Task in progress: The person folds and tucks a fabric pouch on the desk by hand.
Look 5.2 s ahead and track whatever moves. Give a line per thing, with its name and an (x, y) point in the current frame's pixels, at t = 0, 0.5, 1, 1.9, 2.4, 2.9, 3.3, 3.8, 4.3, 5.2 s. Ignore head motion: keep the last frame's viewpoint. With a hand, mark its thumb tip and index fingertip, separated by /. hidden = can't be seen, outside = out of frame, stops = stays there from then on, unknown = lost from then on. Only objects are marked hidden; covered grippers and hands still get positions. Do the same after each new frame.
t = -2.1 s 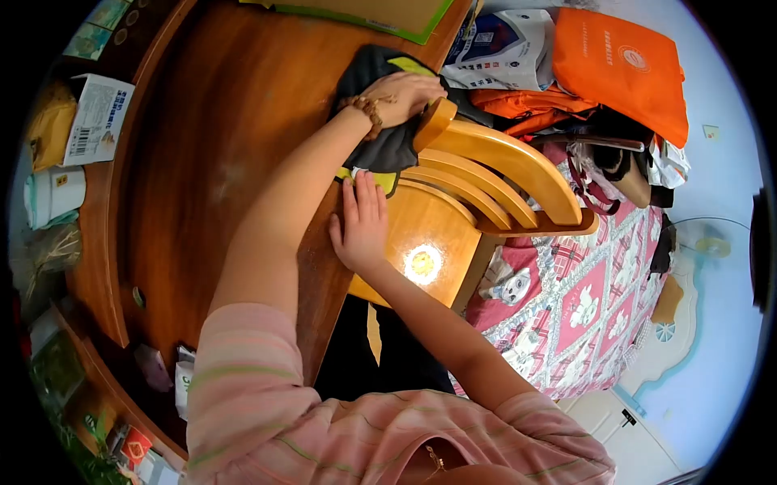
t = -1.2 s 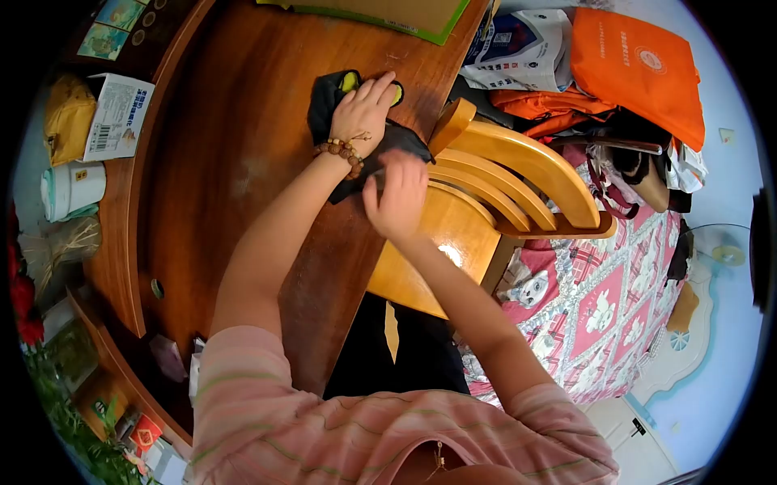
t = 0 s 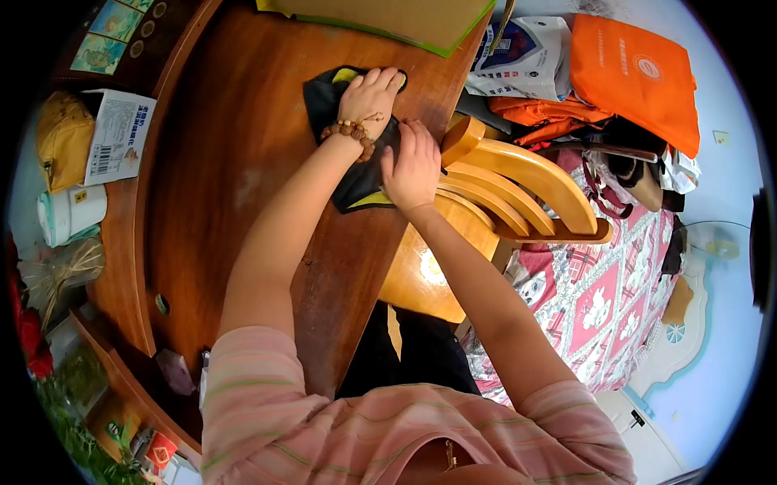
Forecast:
dark gray and yellow cloth: (361, 139) (360, 138) (359, 137) (360, 136) (363, 131) (366, 129) (351, 145) (355, 140) (353, 158) (358, 169)
left hand: (389, 93)/(399, 73) (397, 81)/(403, 62) (389, 92)/(399, 73) (393, 91)/(407, 69) (406, 78)/(417, 59) (412, 75)/(419, 56) (384, 87)/(390, 68) (393, 76)/(401, 58) (386, 103)/(396, 80) (382, 132)/(416, 117)
right hand: (387, 149)/(403, 123) (388, 149)/(404, 124) (387, 149)/(404, 123) (385, 146)/(404, 117) (390, 144)/(406, 120) (393, 145)/(407, 122) (393, 146)/(403, 127) (393, 146)/(403, 127) (396, 147)/(403, 132) (401, 199)/(412, 174)

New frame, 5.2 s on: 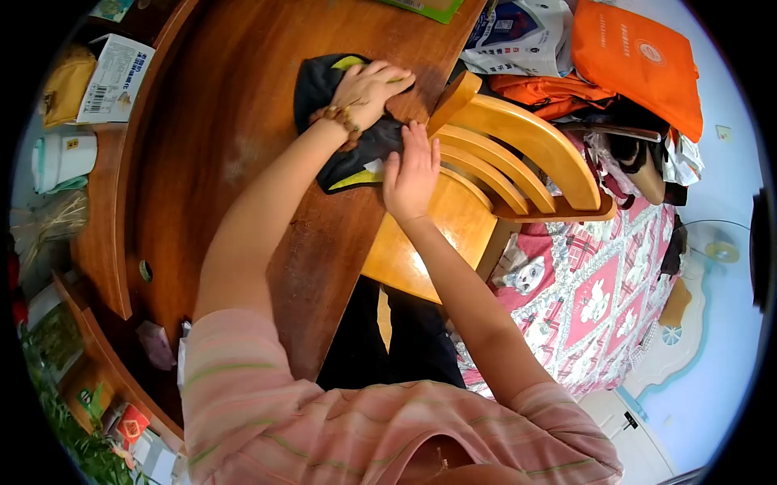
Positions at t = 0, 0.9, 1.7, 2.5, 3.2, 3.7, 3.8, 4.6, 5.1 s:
dark gray and yellow cloth: (350, 126) (311, 189) (299, 175) (301, 165) (307, 137) (304, 147) (324, 152) (253, 211) (254, 217)
left hand: (377, 89)/(412, 76) (353, 170)/(382, 162) (347, 143)/(341, 112) (354, 127)/(345, 95) (327, 91)/(320, 62) (364, 113)/(352, 75) (389, 128)/(387, 92) (285, 175)/(273, 145) (289, 186)/(272, 154)
right hand: (393, 154)/(405, 129) (414, 198)/(413, 185) (368, 166)/(372, 147) (369, 165)/(374, 143) (372, 164)/(373, 145) (376, 162)/(377, 145) (382, 164)/(382, 148) (345, 154)/(348, 125) (348, 153)/(349, 124)

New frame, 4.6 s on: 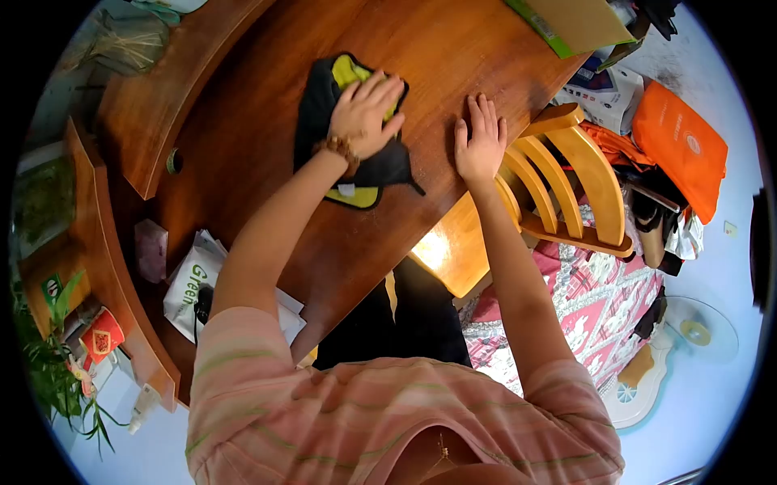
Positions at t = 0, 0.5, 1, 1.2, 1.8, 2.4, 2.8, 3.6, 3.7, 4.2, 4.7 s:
dark gray and yellow cloth: (350, 133) (351, 139) (366, 155) (366, 211) (367, 207) (370, 178) (372, 182) (380, 201) (377, 200) (372, 210) (364, 233)
left hand: (400, 114)/(400, 82) (403, 124)/(398, 89) (417, 144)/(421, 115) (411, 196)/(420, 168) (416, 174)/(410, 144) (403, 125)/(388, 100) (403, 135)/(386, 108) (432, 179)/(421, 149) (423, 173)/(415, 144) (417, 186)/(408, 159) (419, 224)/(412, 198)
right hand: (461, 121)/(472, 99) (463, 121)/(472, 98) (464, 119)/(473, 98) (462, 121)/(471, 100) (458, 118)/(471, 96) (459, 117)/(470, 96) (460, 118)/(470, 97) (458, 117)/(470, 97) (459, 116)/(472, 96) (459, 117)/(472, 97) (420, 199)/(417, 183)

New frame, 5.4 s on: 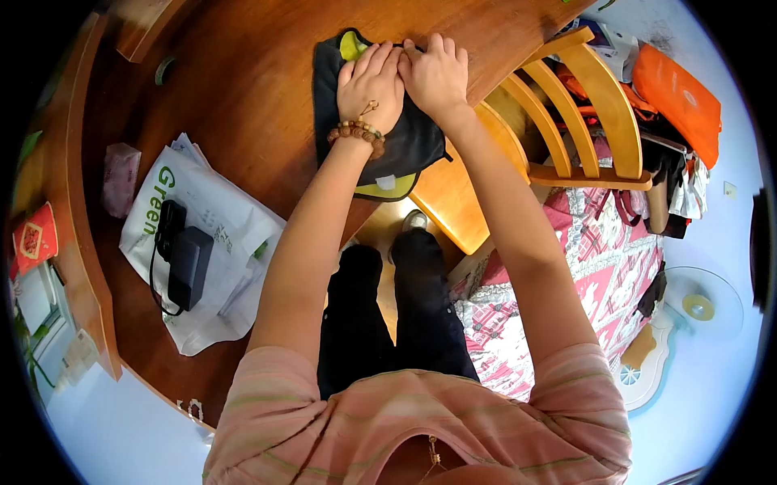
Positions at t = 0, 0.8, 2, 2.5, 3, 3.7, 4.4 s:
left hand: (398, 76)/(399, 52) (402, 80)/(399, 55) (398, 80)/(389, 52) (401, 79)/(392, 52) (402, 79)/(392, 52) (401, 80)/(389, 46) (393, 84)/(379, 57)
right hand: (406, 60)/(409, 43) (408, 63)/(409, 49) (409, 79)/(408, 57) (409, 63)/(414, 42) (410, 69)/(413, 48) (405, 51)/(404, 29) (395, 54)/(396, 33)

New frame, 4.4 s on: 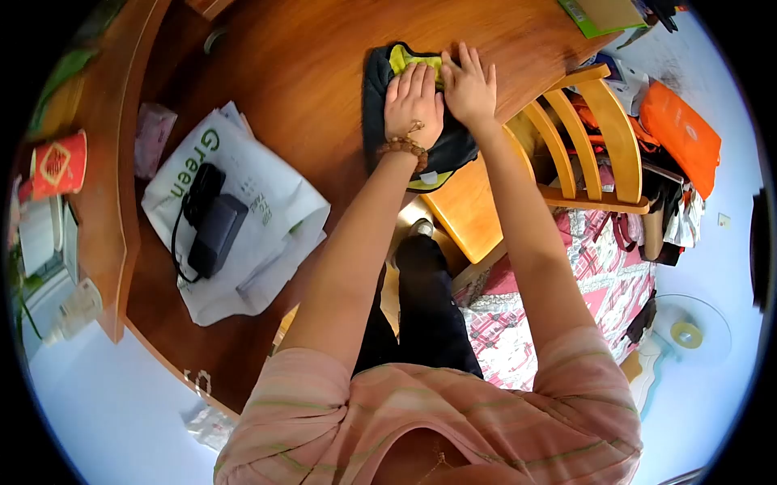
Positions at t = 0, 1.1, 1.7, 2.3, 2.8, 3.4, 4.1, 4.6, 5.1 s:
dark gray and yellow cloth: (415, 119) (380, 162) (377, 172) (372, 168) (369, 157) (387, 155) (414, 149) (408, 159) (414, 149)
left hand: (440, 94)/(431, 68) (381, 190)/(354, 156) (374, 208)/(348, 175) (366, 193)/(333, 160) (364, 150)/(321, 128) (404, 171)/(398, 136) (435, 136)/(433, 103) (419, 173)/(424, 139) (438, 135)/(444, 103)
right hand: (443, 68)/(444, 49) (333, 128)/(321, 107) (322, 138)/(312, 119) (307, 123)/(297, 104) (321, 87)/(313, 65) (408, 133)/(409, 111) (430, 121)/(432, 106) (431, 161)/(433, 137) (447, 135)/(449, 110)

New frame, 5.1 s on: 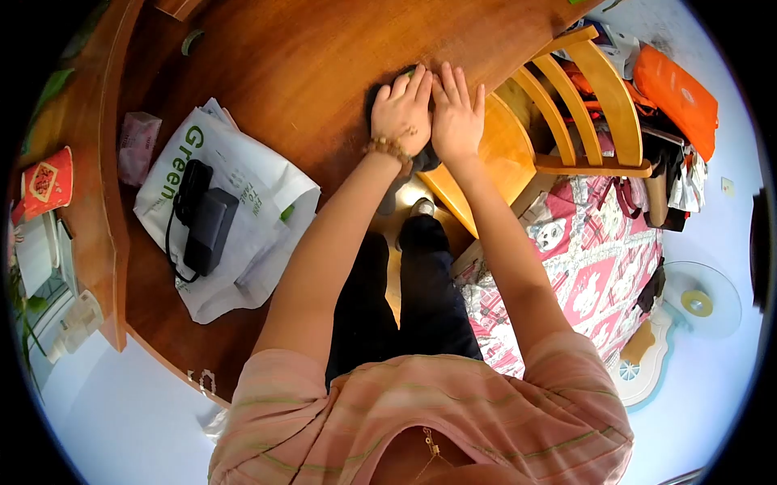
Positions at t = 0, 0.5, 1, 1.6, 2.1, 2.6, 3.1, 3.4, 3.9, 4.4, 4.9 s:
dark gray and yellow cloth: (402, 124) (409, 128) (418, 117) (349, 184) (345, 183) (349, 187) (358, 192) (358, 179) (359, 171) (344, 188) (345, 184)
left hand: (425, 106)/(428, 74) (433, 112)/(438, 80) (447, 104)/(444, 73) (364, 188)/(343, 158) (370, 174)/(347, 147) (375, 172)/(348, 150) (375, 177)/(346, 159) (372, 171)/(343, 150) (371, 165)/(342, 141) (361, 205)/(333, 185) (365, 220)/(343, 192)
right hand: (435, 106)/(434, 80) (442, 115)/(445, 92) (449, 108)/(456, 86) (369, 191)/(368, 166) (374, 179)/(368, 156) (379, 178)/(372, 154) (378, 181)/(372, 158) (373, 177)/(367, 154) (375, 172)/(367, 148) (354, 188)/(335, 169) (341, 171)/(330, 147)

